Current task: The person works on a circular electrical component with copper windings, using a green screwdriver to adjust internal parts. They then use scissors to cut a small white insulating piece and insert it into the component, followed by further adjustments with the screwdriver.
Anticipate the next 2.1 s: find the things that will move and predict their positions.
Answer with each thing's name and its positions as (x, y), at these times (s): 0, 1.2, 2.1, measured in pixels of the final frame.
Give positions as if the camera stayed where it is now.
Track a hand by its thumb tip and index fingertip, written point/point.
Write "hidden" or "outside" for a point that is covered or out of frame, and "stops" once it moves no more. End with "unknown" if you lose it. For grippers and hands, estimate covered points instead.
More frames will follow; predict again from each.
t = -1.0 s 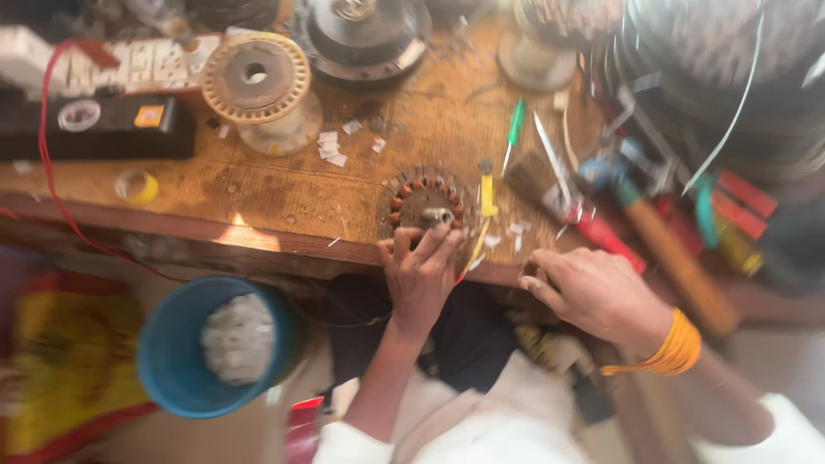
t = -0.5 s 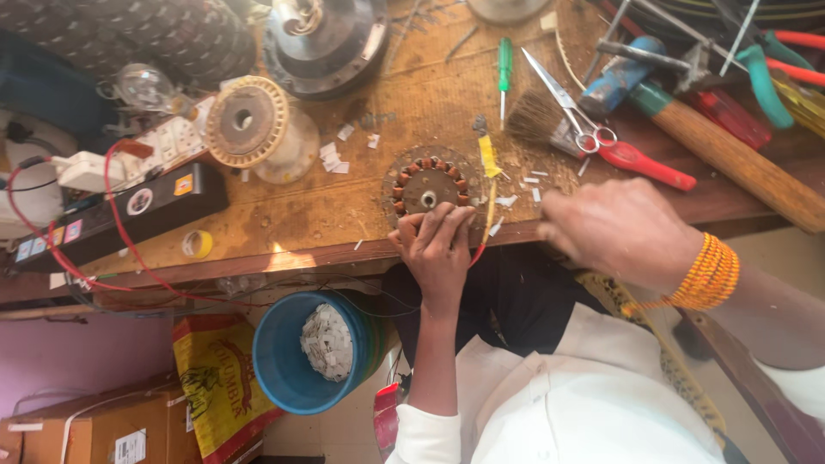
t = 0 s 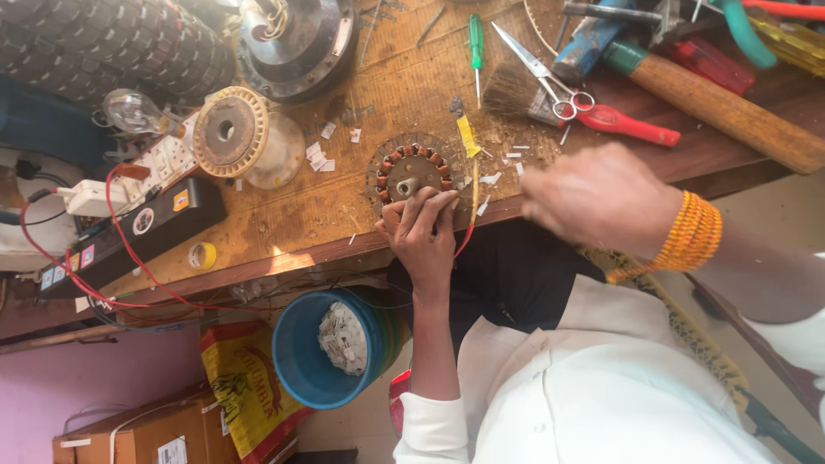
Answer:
left hand: (454, 201)/(450, 195) (448, 198)/(445, 193) (409, 169)/(397, 163)
right hand: (526, 215)/(545, 195) (539, 229)/(543, 217) (599, 134)/(604, 130)

